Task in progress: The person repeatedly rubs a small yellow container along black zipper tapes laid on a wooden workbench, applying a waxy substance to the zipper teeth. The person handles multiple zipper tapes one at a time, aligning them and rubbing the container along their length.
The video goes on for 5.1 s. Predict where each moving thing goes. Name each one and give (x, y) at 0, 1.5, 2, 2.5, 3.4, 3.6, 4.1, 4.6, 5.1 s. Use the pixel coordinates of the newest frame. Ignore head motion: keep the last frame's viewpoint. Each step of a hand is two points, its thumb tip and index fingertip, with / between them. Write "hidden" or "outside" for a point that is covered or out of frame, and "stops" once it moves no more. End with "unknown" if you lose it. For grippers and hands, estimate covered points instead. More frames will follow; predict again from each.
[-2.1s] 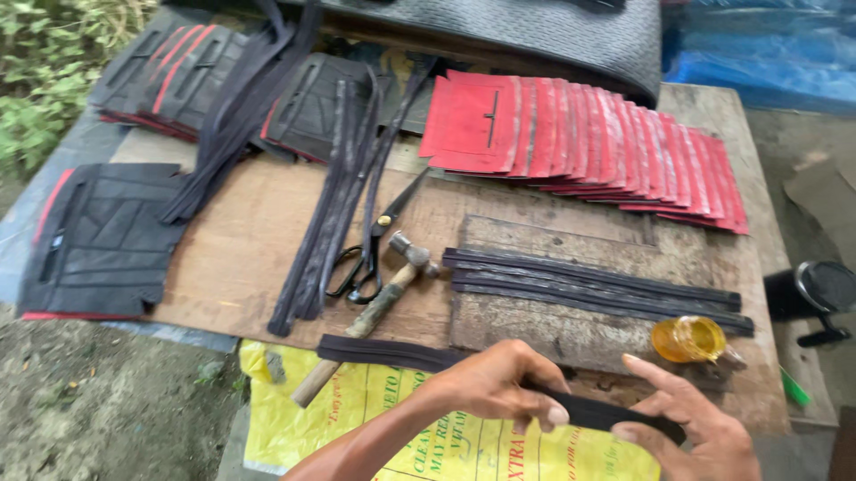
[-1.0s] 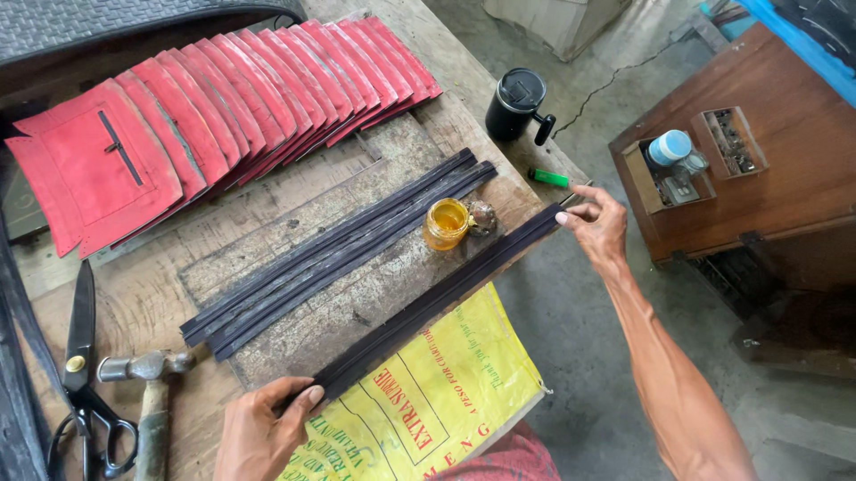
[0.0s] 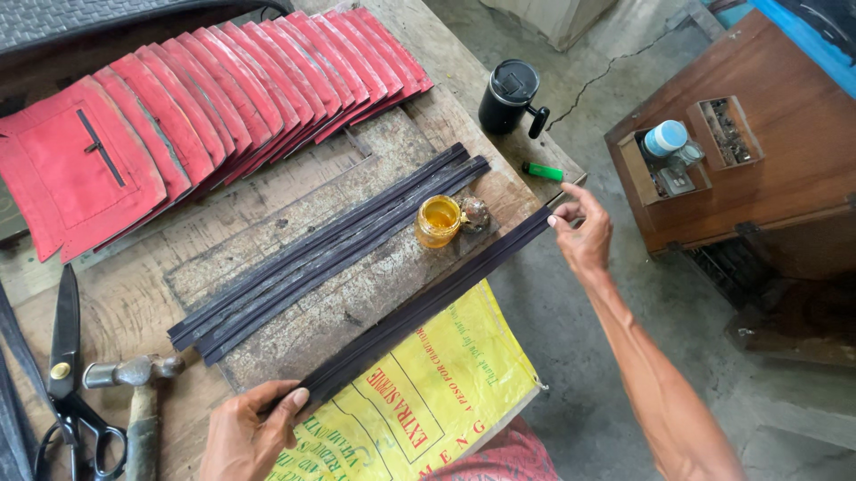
right hand: (552, 219)/(566, 184) (486, 270)/(546, 200) (492, 233)/(475, 204) (468, 227)/(441, 220) (611, 176)/(605, 162) (573, 230)/(565, 208) (556, 247)/(549, 223) (550, 252)/(540, 228) (550, 247)/(540, 224)

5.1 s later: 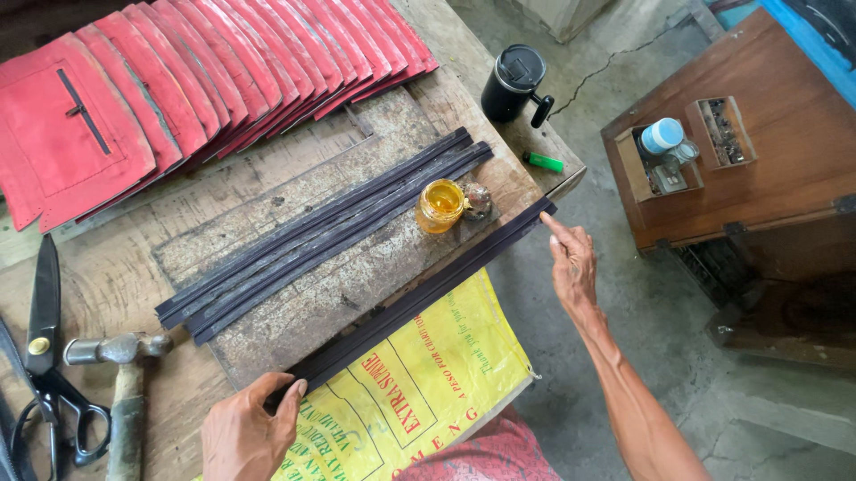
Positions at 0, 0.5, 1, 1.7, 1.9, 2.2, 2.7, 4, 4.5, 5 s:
left hand: (302, 385)/(289, 380) (302, 383)/(291, 380) (302, 384)/(290, 381) (305, 382)/(293, 383) (295, 386)/(291, 383) (296, 390)/(287, 387) (287, 388)/(281, 386) (290, 390)/(283, 386) (291, 391)/(283, 388) (281, 392)/(278, 390)
right hand: (551, 240)/(543, 216) (535, 257)/(523, 232) (521, 269)/(505, 249) (512, 279)/(495, 255) (501, 282)/(482, 268) (499, 222)/(468, 204) (473, 213)/(440, 203) (506, 283)/(494, 255) (492, 295)/(483, 263) (477, 305)/(467, 275)

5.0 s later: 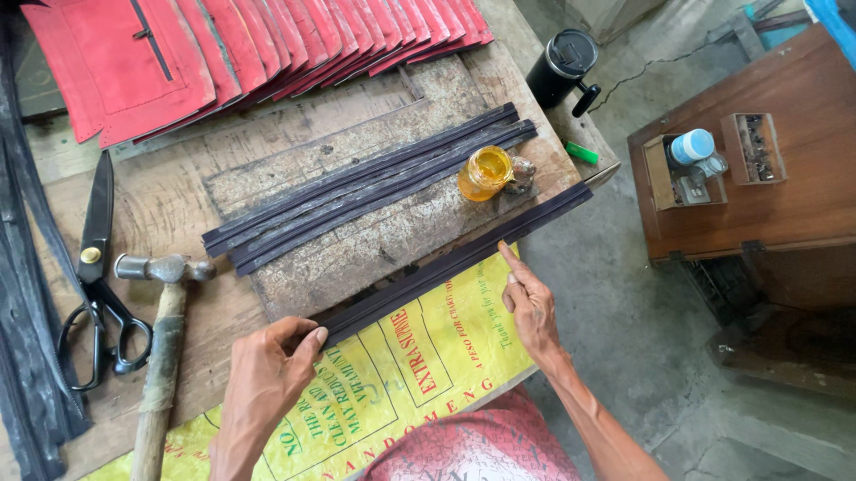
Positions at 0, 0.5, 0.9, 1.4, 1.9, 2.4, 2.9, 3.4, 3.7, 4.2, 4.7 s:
left hand: (322, 331)/(316, 331) (316, 336)/(306, 338) (315, 339)/(307, 343) (314, 338)/(308, 341) (311, 338)/(307, 338) (310, 341)/(306, 340) (311, 337)/(306, 339) (313, 338)/(309, 343) (309, 338)/(308, 341) stops
right hand: (509, 277)/(502, 247) (487, 297)/(475, 261) (457, 320)/(434, 284) (455, 320)/(433, 287) (529, 178)/(500, 173) (524, 172)/(499, 178) (446, 319)/(434, 290) (426, 340)/(423, 292) (428, 336)/(430, 287) (427, 339)/(428, 290) (410, 351)/(407, 298)

